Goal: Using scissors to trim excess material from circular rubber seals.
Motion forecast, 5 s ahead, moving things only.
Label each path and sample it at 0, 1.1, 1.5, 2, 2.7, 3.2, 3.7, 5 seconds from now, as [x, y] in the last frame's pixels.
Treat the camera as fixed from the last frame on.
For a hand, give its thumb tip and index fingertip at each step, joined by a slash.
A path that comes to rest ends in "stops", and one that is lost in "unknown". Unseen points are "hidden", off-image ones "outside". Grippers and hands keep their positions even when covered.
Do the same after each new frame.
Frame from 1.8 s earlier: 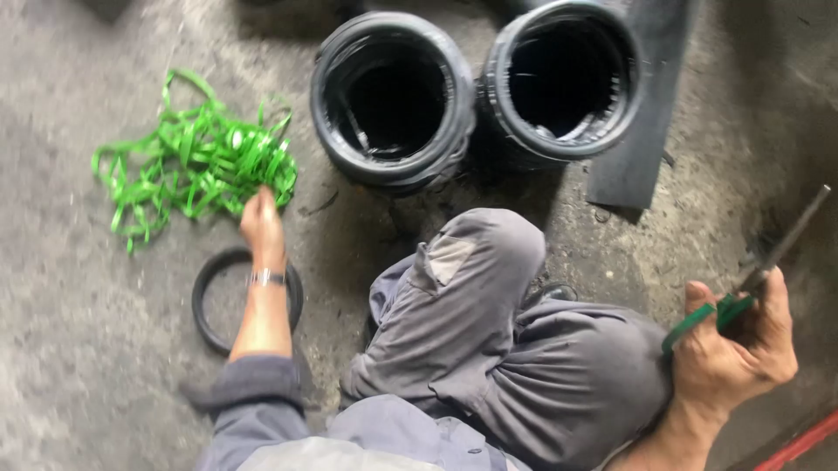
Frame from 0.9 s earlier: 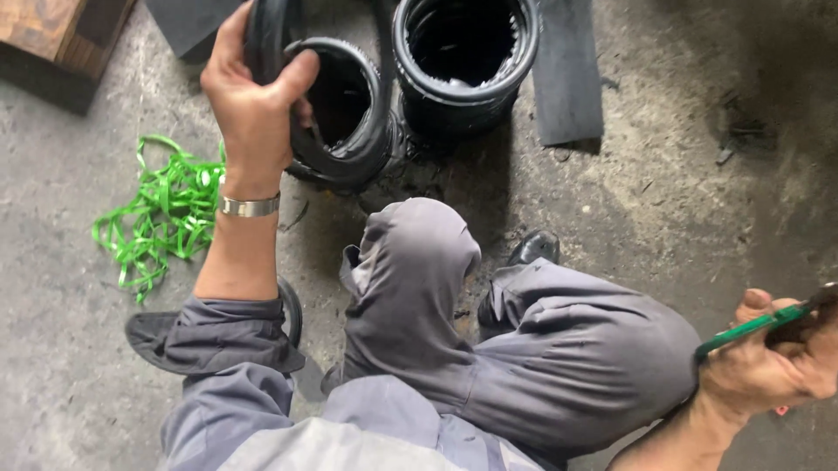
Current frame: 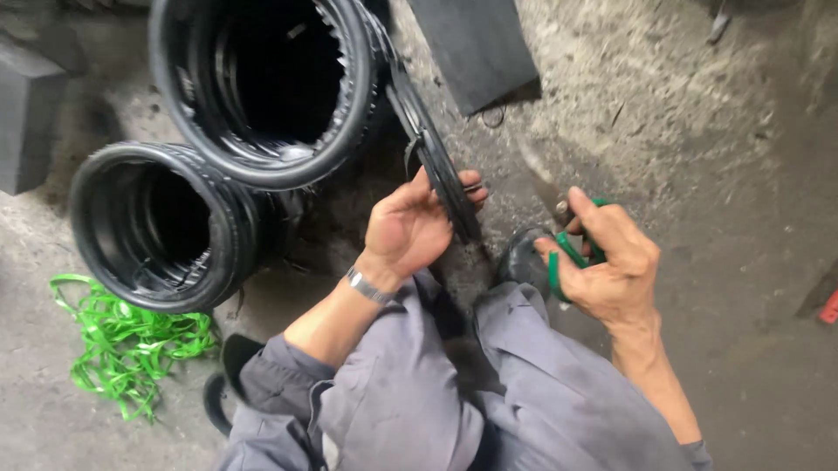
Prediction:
green-handled scissors: [566, 222] [517, 233] [518, 236] [520, 236] [520, 239] [522, 236] [524, 239] [527, 250]
black rubber ring seal: [432, 154] [446, 163] [450, 167] [457, 169] [457, 167] [459, 168] [461, 174] [452, 176]
left hand: [425, 184]/[445, 167] [447, 181]/[474, 159] [460, 190]/[487, 172] [475, 202]/[496, 185] [465, 188]/[483, 163] [472, 194]/[493, 171] [484, 205]/[499, 186] [454, 176]/[476, 162]
right hand: [542, 243]/[571, 190] [510, 257]/[525, 218] [509, 260]/[526, 224] [509, 263]/[529, 226] [508, 264]/[531, 224] [508, 264]/[530, 226] [510, 263]/[533, 227] [515, 273]/[538, 234]

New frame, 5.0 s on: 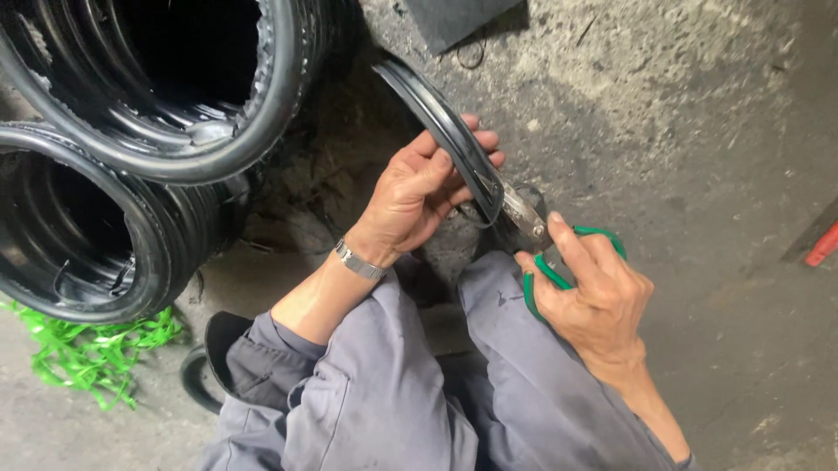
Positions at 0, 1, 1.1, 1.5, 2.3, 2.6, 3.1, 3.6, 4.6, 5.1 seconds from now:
black rubber ring seal: [443, 141] [438, 133] [439, 133] [445, 137] [449, 138] [445, 160] [438, 156] [440, 153] [447, 153] [449, 157]
thin black rubber trim strip: hidden [475, 222] [484, 224] [505, 198] [516, 192] [522, 201] [520, 200] [520, 204] [525, 194] [527, 206]
left hand: [444, 151]/[473, 121] [450, 160]/[473, 136] [455, 164]/[478, 139] [466, 173]/[487, 145] [481, 193]/[501, 164] [437, 159]/[464, 127] [442, 166]/[462, 136] [457, 177]/[475, 147] [485, 210]/[502, 189] [454, 173]/[480, 141]

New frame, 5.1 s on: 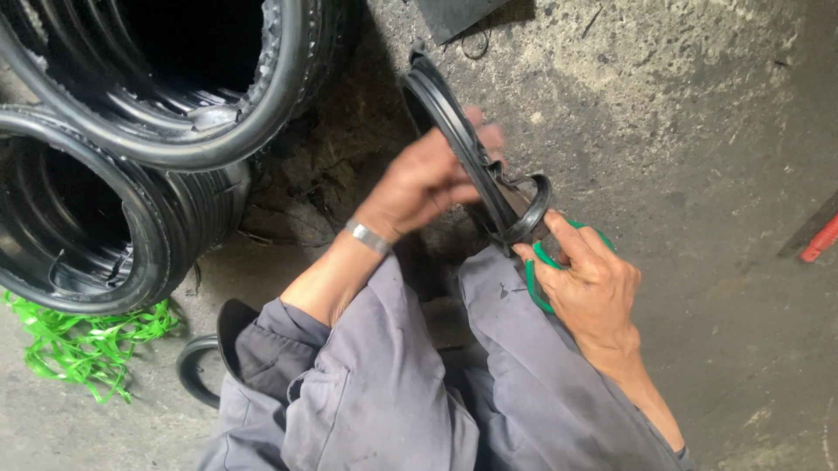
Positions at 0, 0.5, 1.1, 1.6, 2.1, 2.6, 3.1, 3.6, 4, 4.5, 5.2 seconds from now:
black rubber ring seal: [458, 147] [440, 140] [446, 144] [456, 149] [455, 144] [463, 147] [461, 149] [452, 149] [448, 146] [454, 152] [456, 159]
thin black rubber trim strip: [538, 199] [540, 193] [540, 177] [547, 176] [548, 173] [556, 170] [551, 173] [533, 179] [539, 171] [545, 171] [525, 169]
left hand: [464, 164]/[490, 131] [438, 145]/[458, 110] [459, 155]/[474, 124] [476, 175]/[489, 152] [478, 175]/[493, 141] [486, 188]/[502, 153] [493, 195]/[508, 166] [444, 144]/[467, 111] [453, 157]/[470, 126] [469, 168]/[485, 141] [492, 202]/[507, 180]
right hand: [521, 251]/[549, 211] [515, 245]/[541, 204] [519, 244]/[542, 203] [518, 244]/[543, 205] [508, 245]/[545, 203] [518, 245]/[546, 207] [513, 243]/[543, 207] [512, 250]/[533, 202] [510, 246]/[536, 199] [512, 251]/[543, 207] [514, 250]/[543, 207]

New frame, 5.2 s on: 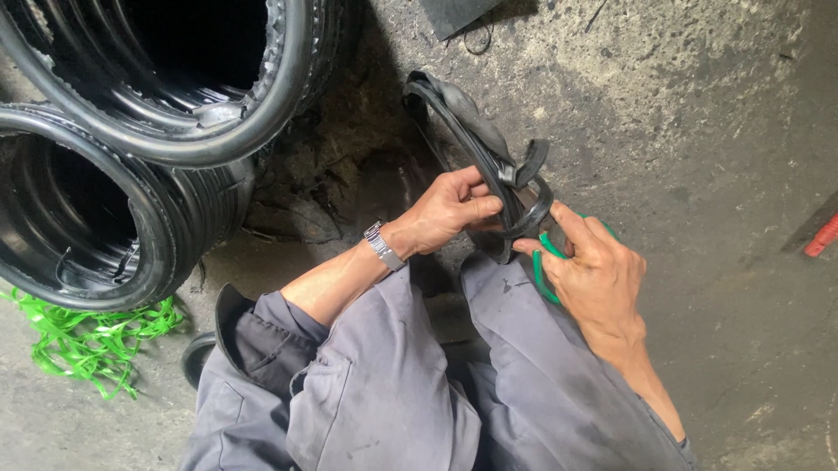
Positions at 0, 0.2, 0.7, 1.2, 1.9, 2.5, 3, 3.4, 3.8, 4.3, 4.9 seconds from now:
black rubber ring seal: [462, 157] [464, 161] [444, 136] [446, 137] [463, 146] [469, 155] [455, 146] [454, 147] [453, 146] [460, 153] [456, 159]
thin black rubber trim strip: [532, 167] [525, 165] [544, 164] [521, 170] [523, 169] [540, 181] [543, 178] [546, 177] [549, 176] [563, 175] [533, 188]
left hand: [498, 201]/[514, 179] [498, 209]/[516, 187] [442, 138]/[468, 125] [458, 148]/[480, 133] [487, 175]/[503, 160] [460, 137]/[480, 116] [444, 131]/[466, 106] [448, 138]/[468, 112] [465, 151]/[479, 125] [479, 173]/[495, 153] [490, 201]/[503, 181]
right hand: [521, 249]/[550, 206] [520, 249]/[551, 205] [520, 249]/[551, 204] [513, 244]/[549, 200] [514, 247]/[549, 202] [514, 241]/[543, 204] [508, 249]/[549, 204] [512, 245]/[548, 205] [514, 243]/[545, 226] [514, 243]/[538, 213] [510, 244]/[544, 199]

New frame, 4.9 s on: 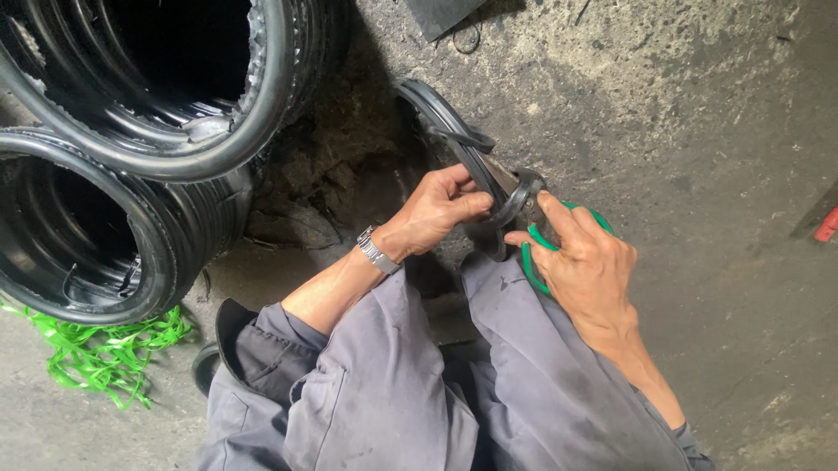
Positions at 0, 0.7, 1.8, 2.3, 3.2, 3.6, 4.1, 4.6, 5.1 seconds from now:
green-handled scissors: [534, 217] [564, 196] [569, 130] [740, 141] [555, 233] [533, 214] stops
black rubber ring seal: [453, 160] [459, 178] [485, 179] [440, 185] [432, 132] [447, 142] [450, 138] [452, 136] [458, 138]
thin black rubber trim strip: [521, 186] [531, 149] [606, 102] [685, 61] stops
left hand: [488, 199]/[501, 178] [488, 233]/[508, 213] [475, 231]/[484, 180] [430, 197]/[449, 171] [423, 151]/[451, 107] [439, 156]/[459, 121] [454, 156]/[469, 122] [468, 161]/[482, 127] [476, 169]/[492, 137]
right hand: [510, 242]/[541, 195] [541, 210]/[562, 164] [539, 138]/[550, 129] [760, 93]/[717, 104] [556, 260]/[577, 212] [525, 245]/[545, 202] stops

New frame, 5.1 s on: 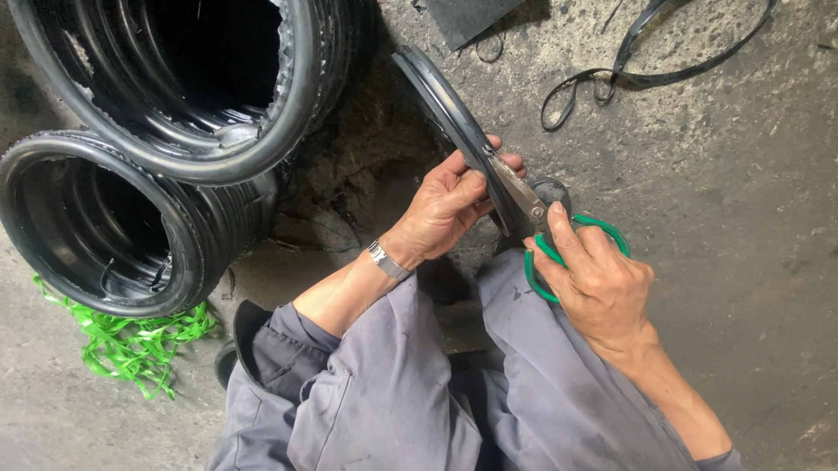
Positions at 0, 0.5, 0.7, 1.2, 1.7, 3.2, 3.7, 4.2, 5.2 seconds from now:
green-handled scissors: [538, 216] [538, 213] [540, 208] [561, 214] [543, 225] [541, 233] [543, 228] stops
black rubber ring seal: [458, 141] [465, 148] [472, 151] [457, 160] [467, 160] [481, 177] [461, 149] stops
left hand: [476, 174]/[495, 140] [492, 191]/[509, 158] [508, 217]/[523, 191] [436, 154]/[458, 122] [456, 162]/[478, 130] [466, 173]/[492, 147] [444, 155]/[468, 126] [442, 156]/[465, 126] [424, 145]/[449, 115]
right hand: [528, 248]/[552, 206] [529, 248]/[552, 205] [531, 243]/[552, 200] [544, 242]/[577, 196] [538, 258]/[558, 216] [528, 256]/[546, 218] [534, 258]/[558, 217] [539, 255]/[557, 212] [534, 247]/[553, 211]

